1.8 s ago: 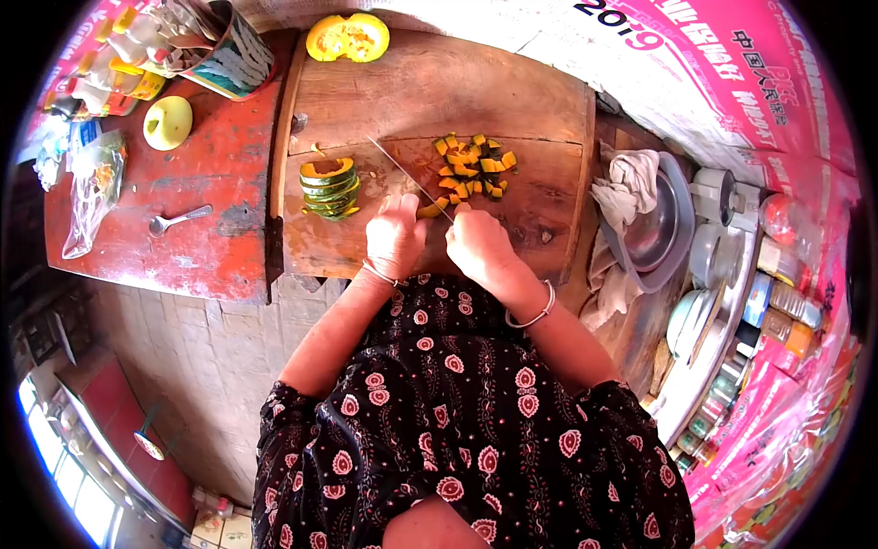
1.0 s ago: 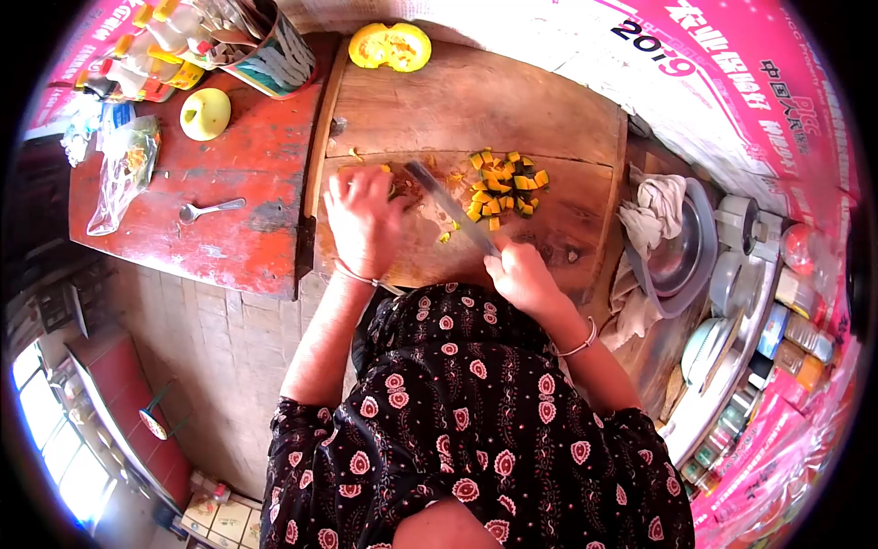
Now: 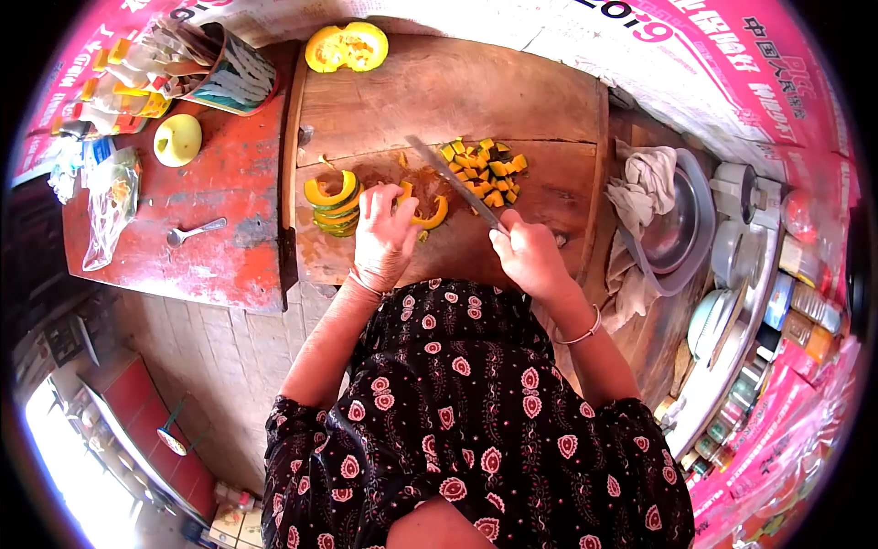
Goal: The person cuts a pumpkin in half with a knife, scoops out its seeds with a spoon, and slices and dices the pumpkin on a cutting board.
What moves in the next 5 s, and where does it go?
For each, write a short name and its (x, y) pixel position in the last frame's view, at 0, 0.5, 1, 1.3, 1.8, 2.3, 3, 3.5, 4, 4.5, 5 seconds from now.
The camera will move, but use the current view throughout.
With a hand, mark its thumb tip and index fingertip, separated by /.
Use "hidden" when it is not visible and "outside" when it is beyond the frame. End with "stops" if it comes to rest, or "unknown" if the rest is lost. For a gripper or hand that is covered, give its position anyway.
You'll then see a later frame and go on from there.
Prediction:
steel kitchen knife: (458, 187) (421, 209) (414, 194) (412, 209) (405, 205) (409, 188) (398, 196) (408, 201) (397, 196) (397, 195) (411, 194)
left hand: (413, 227)/(415, 200) (416, 229)/(412, 208) (416, 232)/(409, 211) (415, 233)/(410, 217) (416, 234)/(413, 221) (417, 230)/(414, 211) (420, 229)/(414, 217) (424, 230)/(413, 214) (416, 228)/(411, 222) (419, 233)/(411, 226) (416, 232)/(409, 219)
right hand: (494, 235)/(507, 234) (480, 240)/(485, 236) (471, 226)/(473, 223) (475, 240)/(476, 237) (464, 236)/(466, 236) (467, 222)/(469, 221) (450, 222)/(451, 223) (469, 232)/(469, 232) (460, 224)/(462, 223) (455, 233)/(460, 232) (452, 233)/(460, 237)

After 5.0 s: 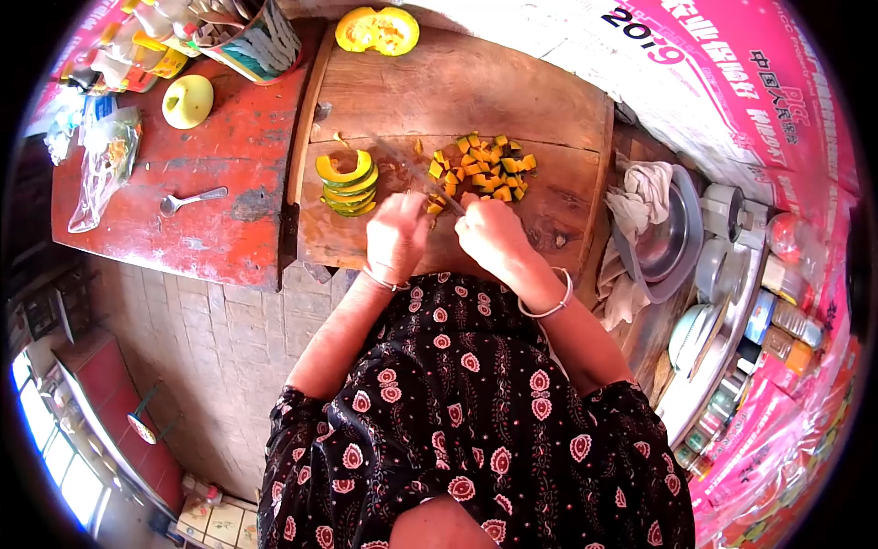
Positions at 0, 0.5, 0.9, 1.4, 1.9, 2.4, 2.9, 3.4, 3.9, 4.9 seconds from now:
steel kitchen knife: (427, 180) (450, 192) (444, 192) (450, 197) (450, 197) (456, 195) (459, 194) (457, 198) (450, 200) (482, 186)
curved pumpkin slices: (346, 174) (346, 174) (346, 174) (346, 174) (346, 174) (346, 174) (346, 174) (346, 174) (346, 174) (442, 197)
small pumpkin scrap: (338, 136) (338, 136) (338, 136) (338, 136) (282, 141) (220, 152) hidden hidden hidden hidden
left hand: (428, 217)/(424, 203) (433, 233)/(428, 225) (423, 235)/(424, 227) (292, 137)/(287, 136) (336, 135)/(332, 135) (212, 157)/(211, 159) (66, 187)/(65, 192) (80, 177)/(81, 174) (173, 161)/(173, 150) (427, 211)/(437, 183)
right hand: (464, 221)/(470, 226) (484, 231)/(491, 232) (480, 241)/(490, 241) (482, 244)/(486, 240) (481, 244)/(485, 238) (481, 241)/(483, 235) (480, 244)/(483, 238) (477, 249)/(486, 244) (473, 248)/(484, 244) (501, 238)/(508, 237)

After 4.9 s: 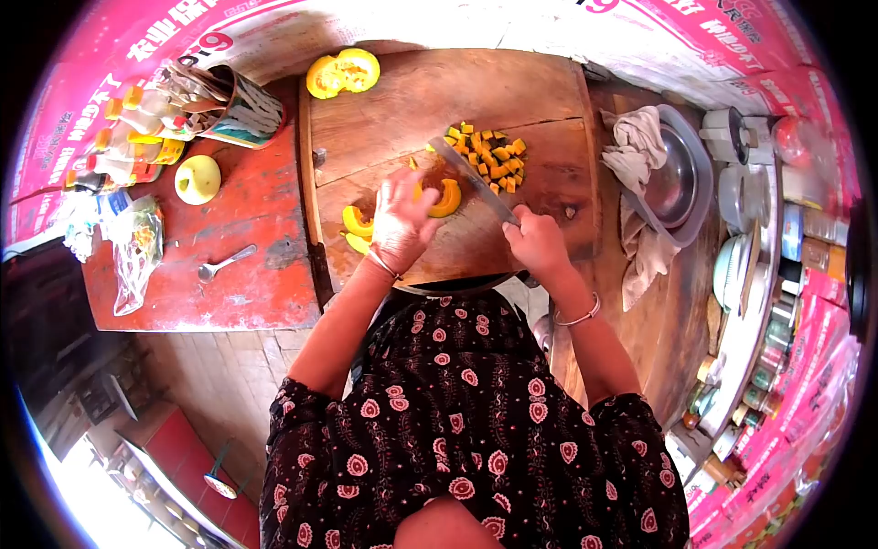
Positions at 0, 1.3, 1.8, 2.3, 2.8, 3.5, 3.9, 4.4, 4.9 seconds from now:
steel kitchen knife: (477, 183) (430, 180) (433, 195) (428, 198) (425, 186) (431, 190) (427, 198) (418, 194) (434, 212)
curved pumpkin slices: (443, 203) (440, 207) (443, 210) (441, 213) (441, 213) (443, 215) (443, 216) stops
left hand: (433, 219)/(434, 191) (420, 206)/(409, 181) (429, 213)/(412, 192) (426, 211)/(411, 199) (429, 214)/(414, 208) (426, 214)/(417, 210) (418, 213)/(413, 208) (420, 205)/(414, 205) (429, 213)/(420, 216)
right hand: (508, 225)/(516, 222) (483, 204)/(483, 200) (494, 220)/(493, 215) (493, 222)/(491, 217) (488, 212)/(488, 209) (484, 219)/(486, 216) (482, 234)/(483, 234) (472, 218)/(471, 217) (487, 244)/(488, 242)

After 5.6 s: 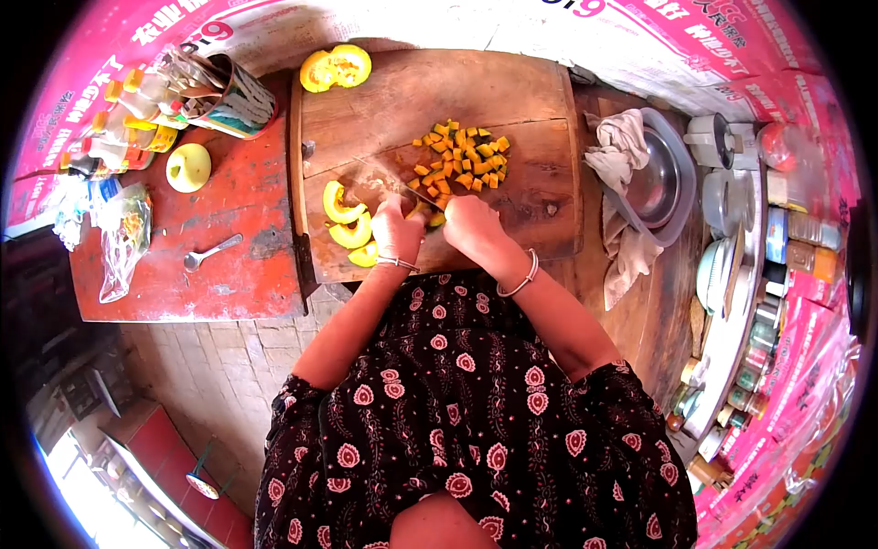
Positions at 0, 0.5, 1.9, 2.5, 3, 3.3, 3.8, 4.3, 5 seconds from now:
steel kitchen knife: (407, 188) (434, 196) (434, 203) (417, 193) (423, 211) (402, 196) (426, 213) (440, 179) (431, 198)
yellow pumpkin wedge: (339, 206) (339, 206) (339, 206) (339, 206) (339, 206) (339, 206) (332, 196) (373, 182) (420, 206)
yellow pumpkin wedge: (353, 235) (353, 235) (353, 235) (353, 235) (353, 235) (353, 235) (374, 219) (396, 203) hidden
left hand: (421, 208)/(409, 203) (417, 220)/(415, 201) (431, 228)/(425, 213) (426, 228)/(425, 202) (420, 231)/(418, 216) (420, 229)/(416, 216) (376, 209)/(367, 190) (369, 191)/(362, 180) (378, 199)/(378, 186)
right hand: (454, 219)/(453, 221) (466, 227)/(476, 226) (468, 237)/(476, 236) (458, 223)/(458, 223) (463, 243)/(464, 242) (446, 230)/(447, 232) (470, 247)/(477, 247) (479, 219)/(485, 217) (460, 224)/(468, 222)

